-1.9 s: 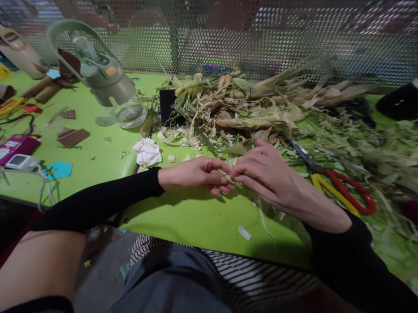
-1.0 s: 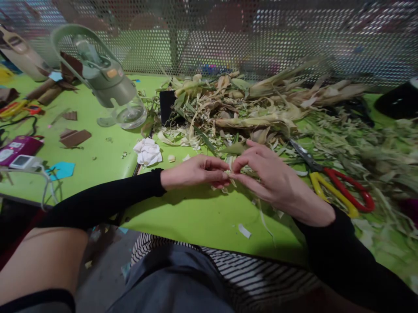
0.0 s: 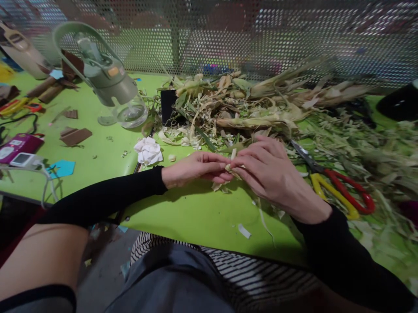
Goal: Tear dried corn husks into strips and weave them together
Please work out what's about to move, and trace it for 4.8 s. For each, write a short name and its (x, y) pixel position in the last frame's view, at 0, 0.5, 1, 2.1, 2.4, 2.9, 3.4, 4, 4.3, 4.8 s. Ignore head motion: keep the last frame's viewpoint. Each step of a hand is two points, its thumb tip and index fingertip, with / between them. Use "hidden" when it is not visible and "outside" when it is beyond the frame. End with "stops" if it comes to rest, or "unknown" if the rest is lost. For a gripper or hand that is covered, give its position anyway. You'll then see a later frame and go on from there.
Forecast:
woven corn husk strips: (229, 167) (228, 168) (230, 164) (227, 162) (238, 163) (229, 167) (225, 168) (223, 156) (220, 158) (225, 160)
left hand: (225, 166)/(236, 166) (225, 169)/(235, 167) (227, 167)/(231, 165) (226, 158)/(229, 152) (236, 171)/(234, 160) (238, 171)/(230, 163) (229, 173)/(227, 172) (226, 162)/(224, 159) (219, 157)/(215, 158) (225, 165)/(229, 152)
right hand: (235, 167)/(231, 165) (231, 166)/(227, 166) (233, 163)/(231, 161) (230, 153)/(233, 160) (244, 147)/(245, 153) (230, 157)/(231, 164) (227, 158)/(230, 168) (225, 156)/(230, 174) (226, 164)/(236, 179) (221, 161)/(222, 164)

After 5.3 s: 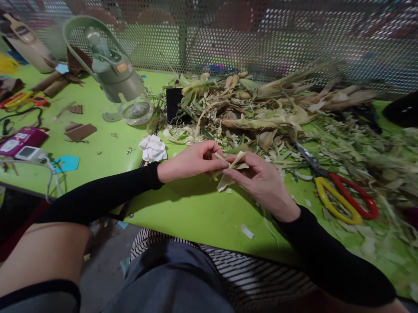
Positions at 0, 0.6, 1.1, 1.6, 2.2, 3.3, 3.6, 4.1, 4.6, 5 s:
woven corn husk strips: (231, 163) (232, 177) (233, 167) (233, 162) (233, 164) (225, 163) (228, 164) (225, 158) (223, 166) (224, 165)
left hand: (231, 162)/(220, 159) (232, 163)/(219, 177) (233, 143)/(224, 162) (241, 164)/(225, 174) (220, 166)/(215, 174) (230, 170)/(226, 171) (234, 169)/(227, 170) (225, 154)/(228, 160) (229, 169)/(226, 173) (228, 162)/(224, 174)
right hand: (222, 170)/(223, 162) (221, 181)/(228, 177) (233, 166)/(219, 159) (231, 164)/(232, 151) (228, 167)/(233, 170) (228, 164)/(236, 179) (229, 167)/(245, 185) (224, 164)/(232, 179) (224, 170)/(230, 187) (231, 167)/(247, 182)

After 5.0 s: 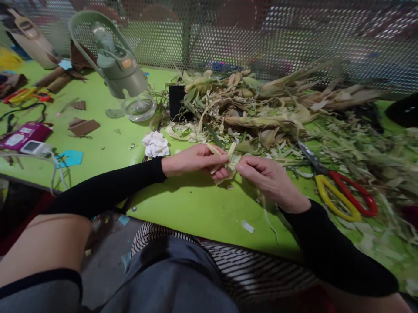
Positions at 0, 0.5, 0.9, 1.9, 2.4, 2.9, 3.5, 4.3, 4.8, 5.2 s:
woven corn husk strips: (227, 161) (226, 168) (227, 175) (238, 152) (231, 158) (226, 161) (231, 165) (224, 156) stops
left hand: (231, 158)/(226, 170) (232, 163)/(232, 173) (239, 176)/(234, 181) (227, 146)/(232, 150) (230, 159)/(232, 157) (234, 164)/(230, 159) (234, 168)/(229, 163) (230, 159)/(225, 155) (224, 158)/(231, 159) (225, 159)/(231, 154)
right hand: (234, 163)/(249, 179) (229, 158)/(228, 163) (231, 159)/(232, 170) (242, 153)/(242, 160) (230, 161)/(232, 166) (230, 159)/(234, 173) (234, 156)/(246, 174) (226, 161)/(240, 177) (227, 160)/(240, 176) (232, 153)/(237, 167)

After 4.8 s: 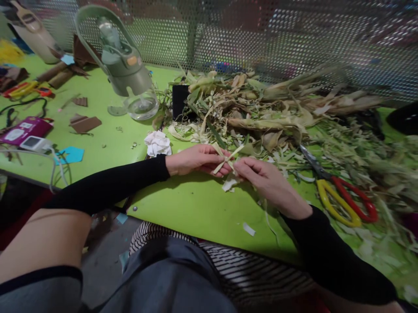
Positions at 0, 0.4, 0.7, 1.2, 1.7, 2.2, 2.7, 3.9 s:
woven corn husk strips: (227, 159) (228, 159) (230, 152) (231, 159) (231, 158) (236, 168) (239, 175) (234, 161)
left hand: (227, 160)/(233, 161) (228, 161)/(234, 156) (232, 158)/(233, 148) (235, 163)/(232, 158) (231, 159)/(236, 158) (236, 172)/(242, 167) (238, 179)/(240, 176) (233, 166)/(233, 162)
right hand: (230, 162)/(242, 178) (235, 155)/(239, 169) (224, 167)/(231, 174) (224, 173)/(235, 188) (233, 163)/(233, 173) (241, 152)/(237, 160) (244, 157)/(238, 165) (233, 167)/(239, 183)

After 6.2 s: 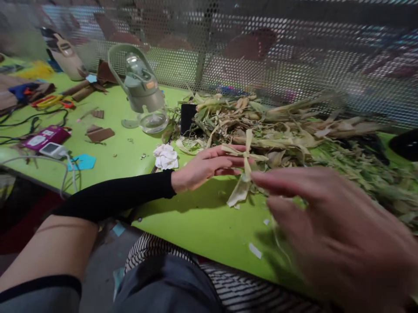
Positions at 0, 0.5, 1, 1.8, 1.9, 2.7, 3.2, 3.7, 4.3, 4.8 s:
woven corn husk strips: (246, 155) (235, 157) (232, 157) (232, 169) (233, 170) (230, 163) (232, 168) (231, 166) (229, 171) (229, 164)
left hand: (236, 162)/(245, 152) (231, 159)/(236, 154) (229, 160)/(230, 154) (235, 172)/(232, 167) (234, 171)/(232, 165) (236, 163)/(231, 162) (234, 172)/(237, 171) (230, 170)/(236, 166) (226, 178)/(226, 180) (226, 167)/(236, 165)
right hand: (266, 208)/(248, 191) (249, 170)/(241, 164) (264, 165)/(259, 159) (235, 175)/(231, 174) (236, 174)/(235, 173) (237, 173)/(233, 171) (226, 183)/(220, 183) (240, 172)/(238, 165) (236, 175)/(247, 191) (235, 170)/(239, 182)

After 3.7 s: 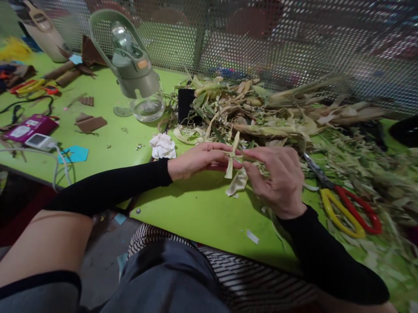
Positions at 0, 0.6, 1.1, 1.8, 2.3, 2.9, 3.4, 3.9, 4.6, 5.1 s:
woven corn husk strips: (233, 155) (230, 160) (230, 153) (231, 154) (237, 169) (241, 177) (238, 158) (235, 157) (228, 155) (231, 161)
left hand: (231, 159)/(238, 155) (227, 167)/(227, 169) (227, 157)/(238, 154) (233, 158)/(243, 157) (237, 175)/(239, 185) (241, 185)/(233, 194) (238, 162)/(246, 161) (236, 162)/(231, 159) (233, 159)/(225, 156) (235, 165)/(235, 164)
right hand: (242, 162)/(240, 154) (237, 164)/(249, 181) (236, 159)/(240, 171) (234, 162)/(233, 170) (241, 157)/(238, 169) (235, 160)/(235, 172) (235, 174)/(224, 175) (236, 170)/(228, 166) (230, 163)/(230, 164) (234, 165)/(233, 162)

